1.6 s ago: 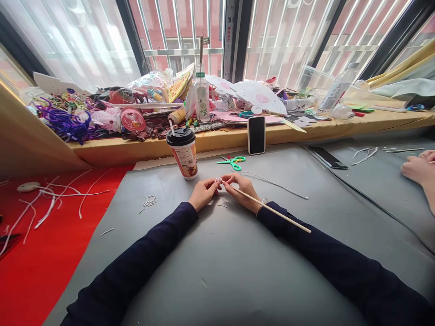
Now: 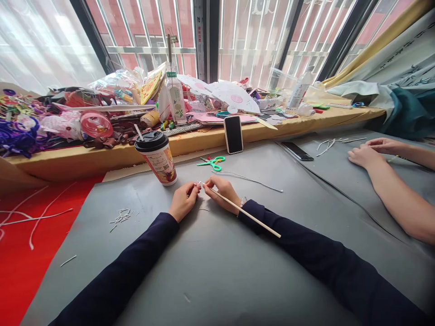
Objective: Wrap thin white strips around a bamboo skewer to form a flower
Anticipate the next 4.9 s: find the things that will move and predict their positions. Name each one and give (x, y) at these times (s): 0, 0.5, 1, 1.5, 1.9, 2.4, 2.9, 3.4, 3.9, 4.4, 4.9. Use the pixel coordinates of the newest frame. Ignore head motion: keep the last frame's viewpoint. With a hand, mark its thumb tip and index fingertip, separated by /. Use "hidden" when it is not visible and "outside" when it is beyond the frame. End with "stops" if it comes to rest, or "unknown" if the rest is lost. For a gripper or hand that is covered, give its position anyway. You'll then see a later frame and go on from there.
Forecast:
bamboo skewer: (244, 212) (247, 213) (248, 211) (246, 213) (245, 212) (251, 206) (252, 198) (255, 206) (254, 208) (256, 175) (238, 215)
small white strip flower: (200, 186) (199, 190) (200, 188) (201, 189) (199, 188) (202, 191) (203, 193) (203, 194) (203, 193) (205, 188) (201, 184)
right hand: (204, 189)/(206, 191) (205, 192)/(207, 192) (205, 191)/(209, 191) (204, 192)/(206, 193) (204, 193)/(205, 195) (208, 195)/(204, 192) (208, 198)/(209, 197) (211, 199)/(206, 201) (211, 194)/(205, 198) (211, 187)/(212, 186) (206, 186)/(213, 184)

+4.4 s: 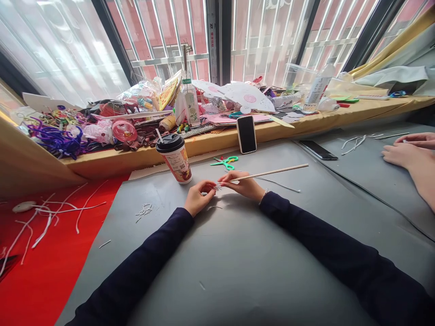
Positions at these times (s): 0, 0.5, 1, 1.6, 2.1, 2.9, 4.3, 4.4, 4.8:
bamboo skewer: (269, 173) (250, 212) (260, 197) (249, 212) (245, 222) (248, 224) (250, 218) (252, 213) (252, 207)

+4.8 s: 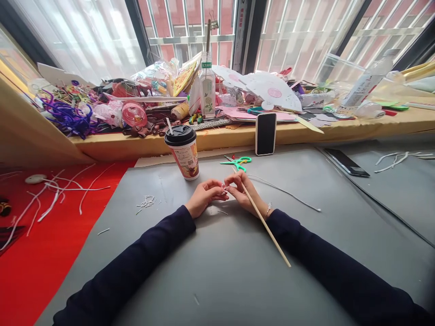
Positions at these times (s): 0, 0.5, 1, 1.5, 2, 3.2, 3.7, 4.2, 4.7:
bamboo skewer: (265, 224) (267, 219) (261, 210) (255, 209) (260, 208) (275, 208) (276, 212) (279, 215) (267, 228)
small white strip flower: (225, 189) (228, 188) (225, 180) (224, 176) (223, 179) (223, 187) stops
left hand: (225, 190)/(223, 188) (225, 190)/(227, 186) (225, 180)/(224, 178) (224, 179)/(223, 175) (223, 181)/(223, 180) (222, 190)/(221, 187) (219, 196)/(223, 191) (222, 192)/(219, 184) (223, 192)/(222, 191)
right hand: (228, 188)/(236, 187) (232, 187)/(242, 184) (229, 182)/(239, 180) (228, 179)/(239, 179) (226, 180)/(239, 178) (230, 188)/(241, 185) (230, 194)/(241, 185) (231, 189)/(244, 185) (228, 189)/(241, 186)

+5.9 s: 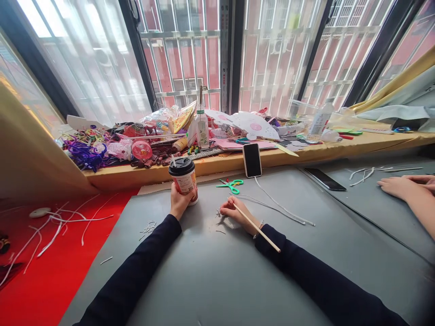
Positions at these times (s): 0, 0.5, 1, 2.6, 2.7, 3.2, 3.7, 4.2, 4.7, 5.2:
bamboo skewer: (254, 226) (257, 224) (257, 225) (257, 225) (257, 225) (256, 224) (256, 226) (256, 230) (262, 238) (262, 239)
paper cup with black lid and straw: (184, 179) (246, 269) (249, 273) hidden (181, 177) (166, 183) (171, 183) stops
left hand: (196, 190)/(184, 182) (225, 256)/(227, 234) (220, 256)/(222, 238) unknown
right hand: (223, 211)/(232, 206) (224, 208)/(234, 203) (224, 208)/(234, 204) (224, 207)/(234, 204) (223, 208)/(233, 204) (223, 208)/(233, 204) (224, 209)/(233, 204) (224, 204)/(232, 204) (224, 206)/(219, 207) (223, 209)/(221, 208)

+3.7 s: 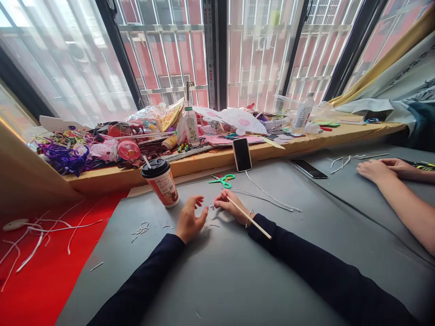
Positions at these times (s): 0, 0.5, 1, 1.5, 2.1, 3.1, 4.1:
bamboo skewer: (248, 217) (248, 221) (254, 228) (254, 228) (250, 228) (256, 210) (256, 220)
left hand: (197, 204)/(193, 195) (213, 204)/(212, 202) (211, 204)/(210, 202) (210, 204)/(209, 202) (210, 204)/(209, 202) (215, 209)/(215, 204) (214, 208)/(214, 204)
right hand: (217, 204)/(226, 199) (216, 199)/(224, 198) (216, 201)/(212, 203) (216, 204)/(214, 203) (215, 204)/(213, 203) (216, 208)/(217, 207) (216, 208)/(216, 208)

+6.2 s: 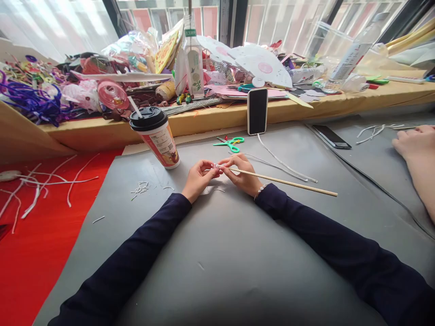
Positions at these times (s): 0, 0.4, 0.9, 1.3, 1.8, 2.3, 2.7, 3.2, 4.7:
bamboo skewer: (283, 182) (271, 200) (270, 192) (263, 203) (273, 194) (281, 188) (270, 196) (270, 197) (274, 194)
right hand: (223, 170)/(226, 170) (220, 173)/(224, 173) (221, 174)/(221, 174) (220, 176)/(222, 175) (223, 174)/(223, 174) (226, 168)/(227, 167) (225, 167)/(227, 164) (223, 173)/(234, 165) (228, 165)/(239, 161)

